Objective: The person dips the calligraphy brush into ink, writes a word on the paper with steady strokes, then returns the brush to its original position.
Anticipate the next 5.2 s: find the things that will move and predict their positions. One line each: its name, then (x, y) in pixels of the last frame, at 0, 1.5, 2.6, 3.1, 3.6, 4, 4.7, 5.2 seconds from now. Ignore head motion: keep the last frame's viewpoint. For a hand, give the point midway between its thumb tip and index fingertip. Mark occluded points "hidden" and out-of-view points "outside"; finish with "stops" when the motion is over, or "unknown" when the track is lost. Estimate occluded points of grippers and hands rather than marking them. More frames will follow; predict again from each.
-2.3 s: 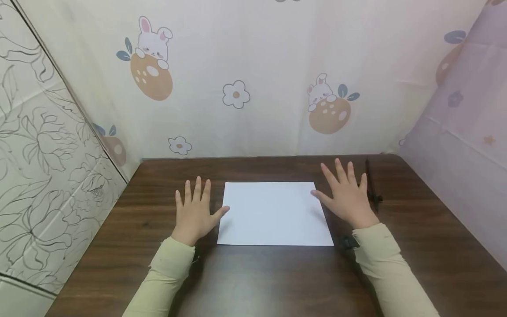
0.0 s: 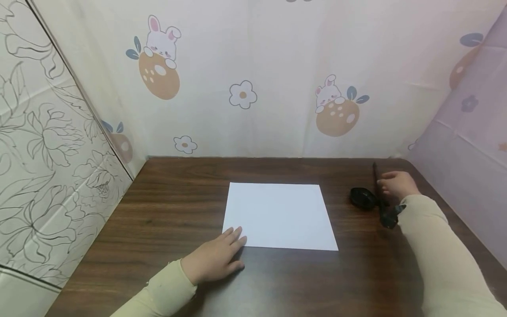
black calligraphy brush: (378, 189) (381, 183) (406, 140) (398, 147) (396, 158) (398, 159) (394, 158) (401, 149)
right hand: (392, 180) (394, 180) (408, 143) (402, 151) (398, 164) (399, 166) (401, 163) (404, 155)

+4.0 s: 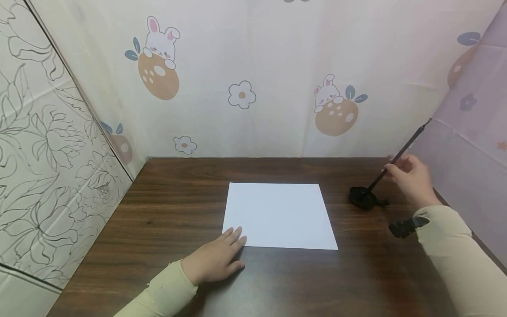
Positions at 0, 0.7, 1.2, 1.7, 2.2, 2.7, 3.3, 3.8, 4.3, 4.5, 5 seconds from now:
black calligraphy brush: (397, 158) (393, 156) (400, 147) (379, 133) (344, 131) (301, 138) (268, 146) (254, 155) (247, 161) (243, 163) (238, 169)
right hand: (398, 165) (399, 162) (403, 153) (380, 141) (346, 136) (305, 143) (273, 151) (259, 160) (251, 165) (248, 167) (244, 173)

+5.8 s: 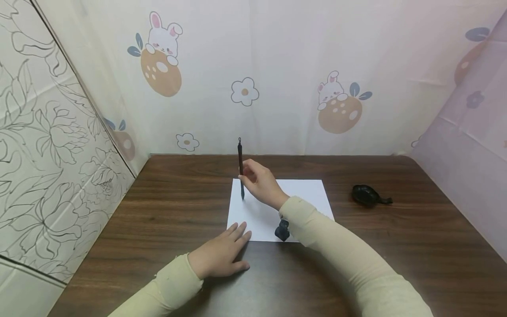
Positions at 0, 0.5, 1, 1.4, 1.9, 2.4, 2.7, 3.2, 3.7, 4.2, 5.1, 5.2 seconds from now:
black calligraphy brush: (241, 169) (241, 171) (240, 173) (241, 169) (247, 155) (247, 160) (246, 162) (249, 165) (250, 168) (250, 171) (255, 166) (254, 165)
right hand: (246, 174) (245, 175) (244, 177) (246, 174) (252, 160) (251, 165) (251, 167) (253, 169) (255, 173) (255, 176) (259, 171) (260, 170)

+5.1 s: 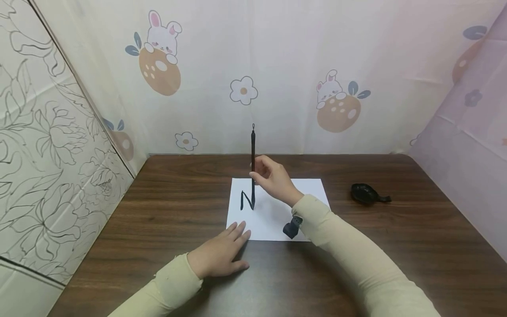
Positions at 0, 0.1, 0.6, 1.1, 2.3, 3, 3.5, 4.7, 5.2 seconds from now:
black calligraphy brush: (253, 166) (253, 165) (255, 162) (256, 160) (257, 156) (262, 159) (261, 162) (263, 168) (264, 170)
right hand: (258, 170) (259, 170) (260, 167) (261, 165) (263, 157) (266, 162) (266, 166) (269, 173) (270, 175)

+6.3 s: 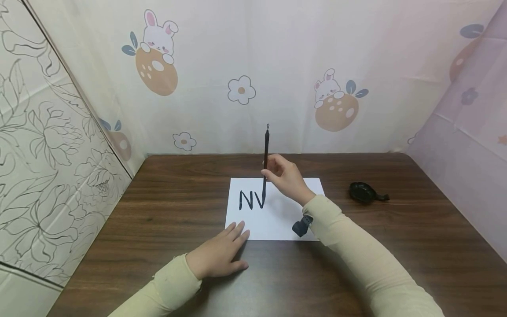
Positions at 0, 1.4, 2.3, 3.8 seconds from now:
black calligraphy brush: (265, 163) (271, 156) (271, 161) (273, 174)
right hand: (271, 168) (276, 159) (277, 165) (278, 180)

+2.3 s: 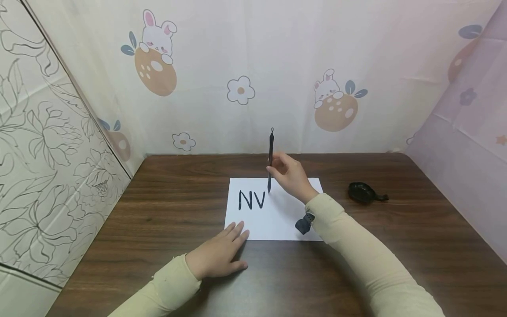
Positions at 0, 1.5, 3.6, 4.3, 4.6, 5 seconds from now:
black calligraphy brush: (270, 161) (272, 175) (283, 162) (283, 170) stops
right hand: (276, 165) (277, 181) (288, 166) (288, 174) stops

